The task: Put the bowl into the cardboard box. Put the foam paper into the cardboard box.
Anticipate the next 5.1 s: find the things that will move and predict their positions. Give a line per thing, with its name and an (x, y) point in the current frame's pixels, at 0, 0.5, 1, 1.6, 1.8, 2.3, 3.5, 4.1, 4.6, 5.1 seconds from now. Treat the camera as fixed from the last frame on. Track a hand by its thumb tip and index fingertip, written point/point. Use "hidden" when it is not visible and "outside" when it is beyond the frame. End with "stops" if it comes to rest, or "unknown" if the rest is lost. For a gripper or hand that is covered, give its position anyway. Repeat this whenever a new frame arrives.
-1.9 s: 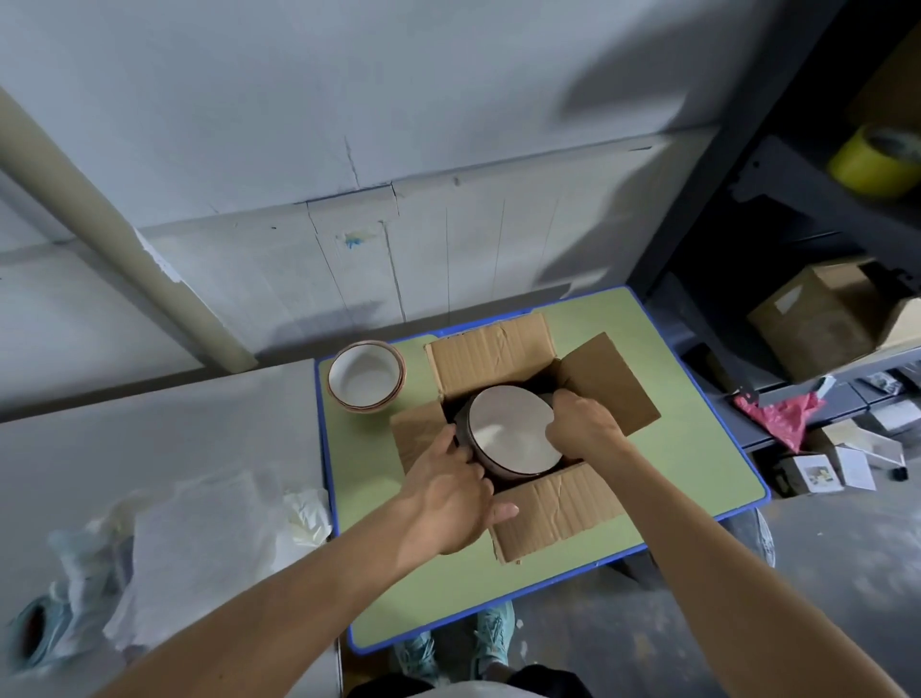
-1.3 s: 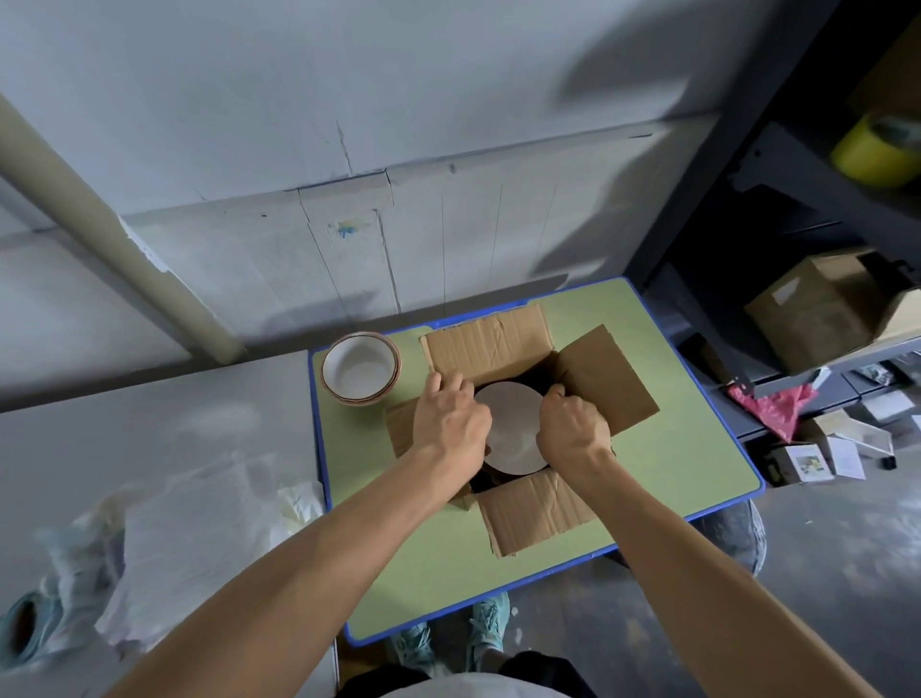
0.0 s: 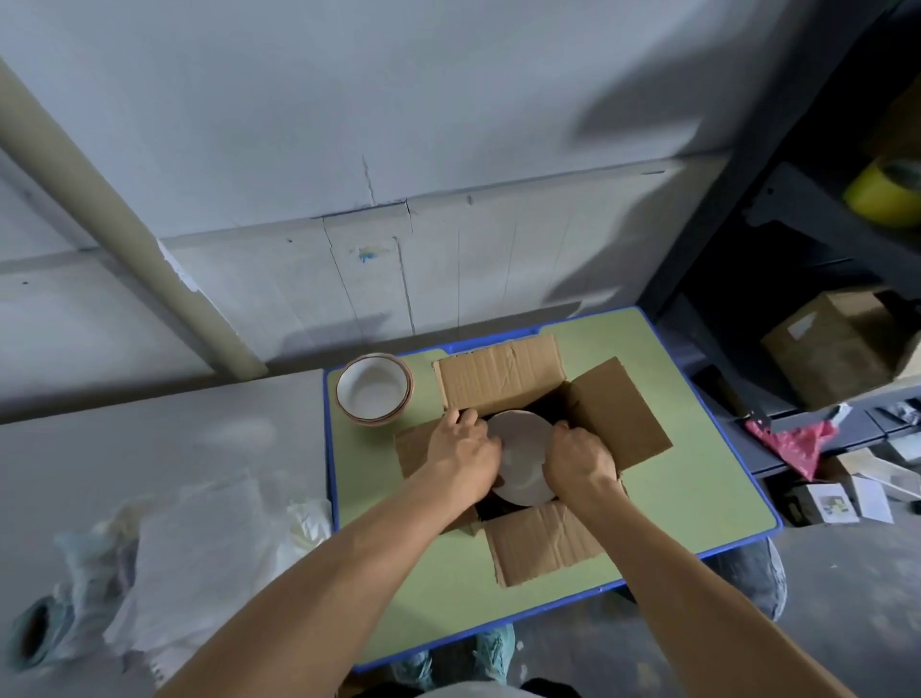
white foam paper sheet: (202, 558) (202, 558) (202, 558) (202, 558) (202, 558) (214, 536) (486, 444) (523, 452) (527, 445) (506, 457)
left hand: (480, 462)/(484, 443) (462, 457)/(470, 440) (303, 506)/(297, 511) (213, 557)/(186, 524) (225, 556)/(200, 519) (183, 537)/(148, 492) (436, 429)/(446, 379) (496, 473)/(491, 454) (523, 471)/(510, 434) (409, 399)/(401, 392)
right hand: (566, 450)/(563, 434) (541, 436)/(537, 424) (356, 462)/(350, 459) (248, 535)/(268, 512) (236, 540)/(261, 524) (266, 501)/(269, 501) (550, 433)/(544, 387) (566, 453)/(558, 438) (567, 465)/(554, 450) (465, 410)/(450, 397)

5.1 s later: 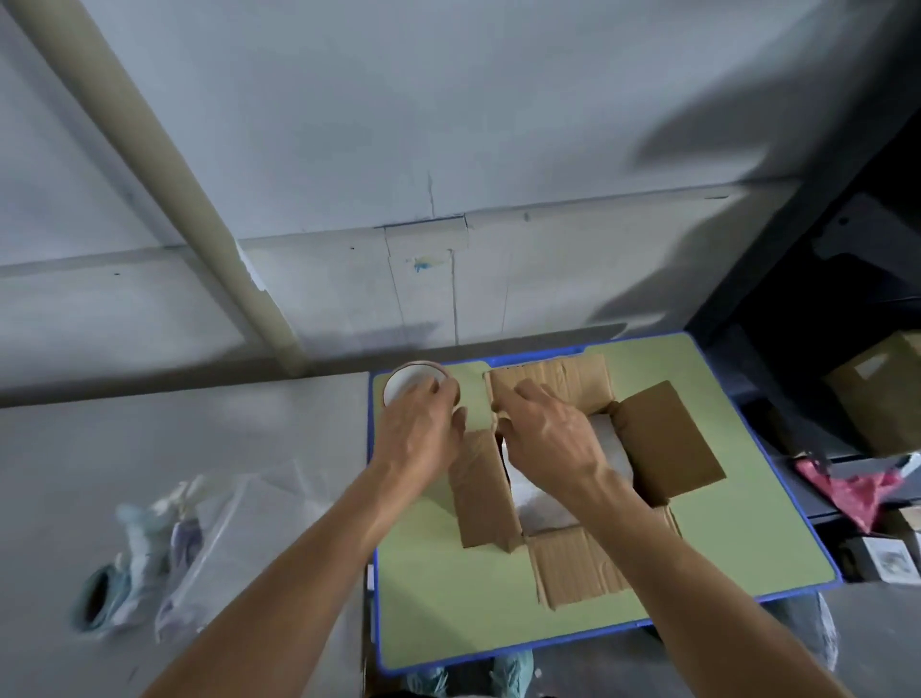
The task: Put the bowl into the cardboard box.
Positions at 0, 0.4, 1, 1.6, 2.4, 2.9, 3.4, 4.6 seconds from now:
red-rimmed white bowl: (416, 401) (414, 400) (423, 411) (428, 408) (464, 370) (540, 414) (572, 464) (562, 473)
small brown-rimmed white bowl: (414, 384) (413, 393) (419, 403) (379, 392) (417, 454) stops
left hand: (459, 409)/(451, 401) (389, 397)/(371, 385) (379, 408)/(378, 390) (337, 389)/(337, 388) (379, 454)/(376, 451) (403, 464)/(392, 461) (517, 432)/(513, 433) (514, 461)/(526, 448)
right hand: (514, 425)/(499, 410) (437, 404)/(439, 375) (450, 410)/(464, 389) (445, 406)/(453, 392) (504, 370)/(508, 355) (594, 425)/(584, 403) (624, 470)/(622, 452) (618, 470)/(610, 439)

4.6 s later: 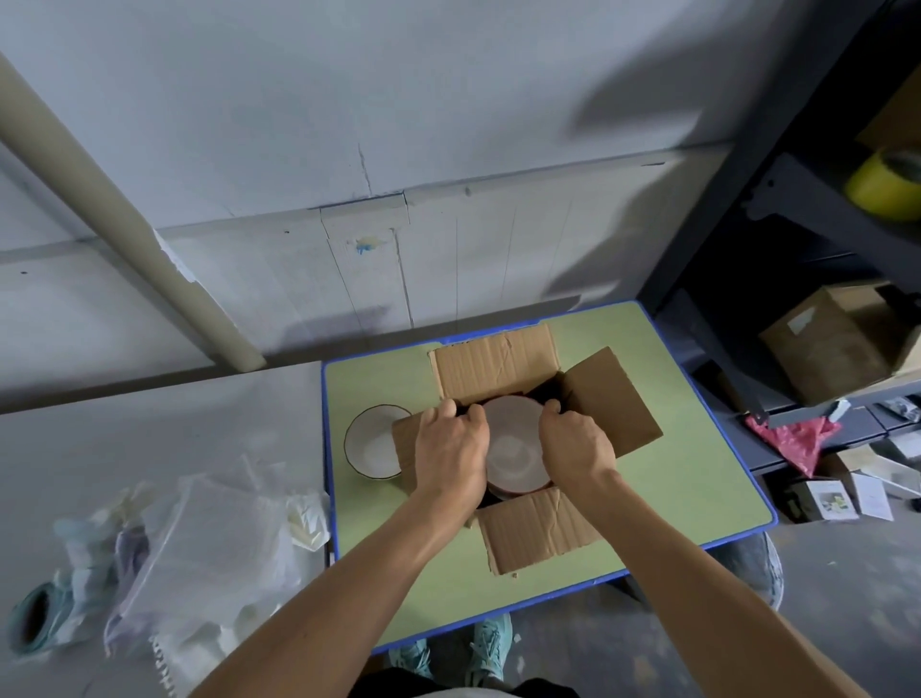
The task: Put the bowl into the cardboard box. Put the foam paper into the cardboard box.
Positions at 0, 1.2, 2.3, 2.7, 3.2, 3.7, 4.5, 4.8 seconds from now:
white foam paper sheet: (209, 554) (209, 554) (227, 515) (344, 417) (514, 427) (514, 433) (516, 441) (495, 453)
left hand: (464, 437)/(475, 423) (266, 497)/(266, 504) (114, 518)/(121, 535) (244, 433)/(257, 445) (454, 423)/(448, 399) (465, 442)/(462, 388) (503, 460)/(480, 400) (474, 444)/(459, 410)
right hand: (567, 437)/(559, 408) (315, 478)/(319, 485) (245, 489)/(255, 485) (371, 408)/(377, 394) (575, 409)/(575, 397) (567, 403)/(562, 386) (561, 422)/(541, 388) (517, 424)/(498, 411)

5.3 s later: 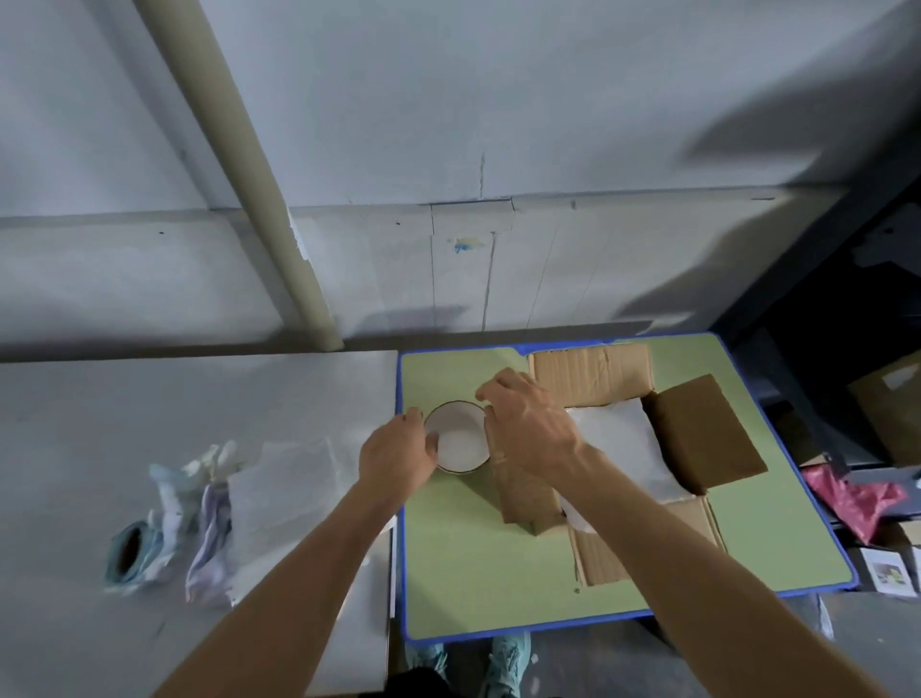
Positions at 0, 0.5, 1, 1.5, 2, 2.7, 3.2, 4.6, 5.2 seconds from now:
small brown-rimmed white bowl: (459, 436) (454, 435) (453, 379) (615, 447) (602, 457) stops
left hand: (436, 426)/(418, 420) (427, 434)/(423, 434) (412, 362)/(412, 370) (571, 422)/(566, 399) (542, 483)/(553, 453) (553, 459)/(567, 402) (564, 473)/(567, 443) (284, 504)/(254, 459) (259, 453)/(253, 458)
right hand: (495, 419)/(484, 399) (474, 426)/(477, 415) (505, 373)/(488, 345) (662, 449)/(644, 409) (645, 462)/(633, 426) (644, 465)/(637, 426) (653, 468)/(632, 440) (345, 498)/(349, 485) (354, 468)/(353, 466)

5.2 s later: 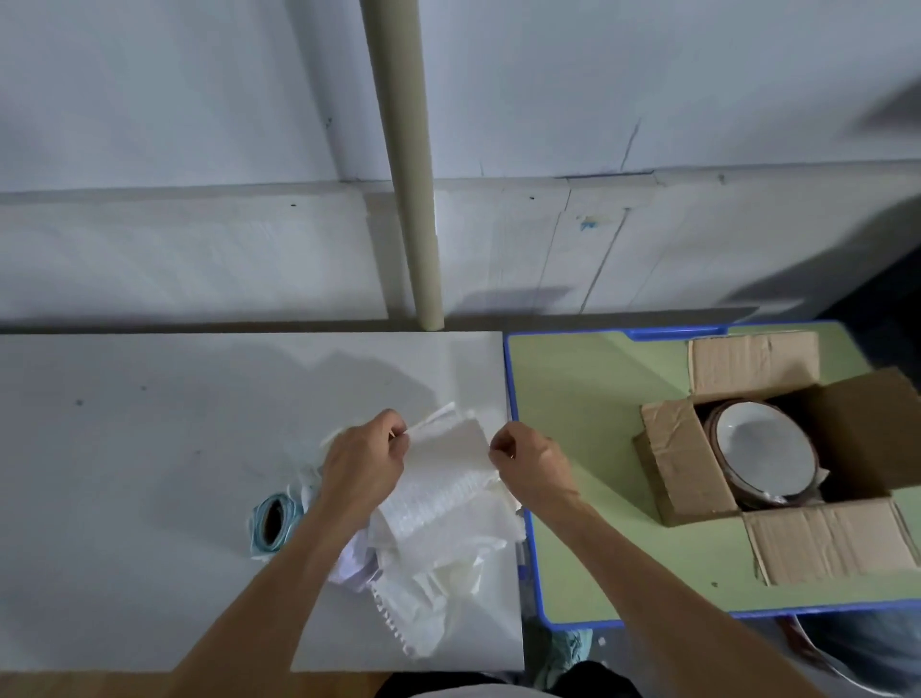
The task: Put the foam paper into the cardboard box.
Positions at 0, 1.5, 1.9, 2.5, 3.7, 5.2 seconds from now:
white foam paper sheet: (436, 472) (690, 442) (875, 430) (876, 415) (896, 380) hidden
left hand: (403, 432)/(398, 437) (621, 404)/(628, 393) (911, 430)/(814, 414) (880, 340)/(803, 363) (843, 365)/(877, 350) (782, 423)/(801, 408)
right hand: (498, 451)/(496, 449) (741, 420)/(727, 399) outside/(885, 398) outside outside/(916, 352) (835, 428)/(823, 400)

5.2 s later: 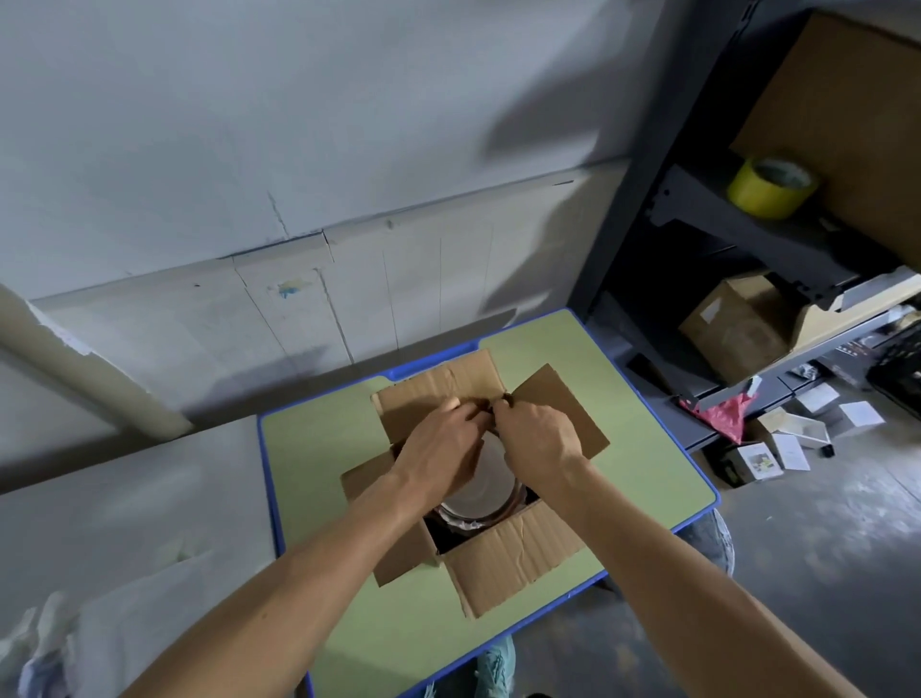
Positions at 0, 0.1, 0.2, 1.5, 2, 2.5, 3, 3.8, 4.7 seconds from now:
white foam paper sheet: hidden hidden hidden (489, 416) (493, 420) (506, 429) (506, 429) (506, 429) hidden
white foam paper sheet: (144, 619) (144, 619) (144, 619) (144, 619) (144, 619) (144, 619) (144, 619) (171, 588) (476, 434)
left hand: (475, 444)/(490, 424) (478, 451)/(480, 423) (477, 446)/(476, 420) (415, 460)/(421, 433) (428, 493)/(427, 457) (355, 510)/(344, 486) (174, 644)/(116, 625) (92, 598)/(120, 552) (486, 441)/(425, 366)
right hand: (515, 434)/(505, 410) (505, 425)/(493, 408) (493, 416)/(489, 400) (524, 449)/(505, 427) (524, 453)/(517, 447) (404, 476)/(395, 477) (221, 621)/(224, 590) (191, 567)/(228, 496) (474, 442)/(457, 416)

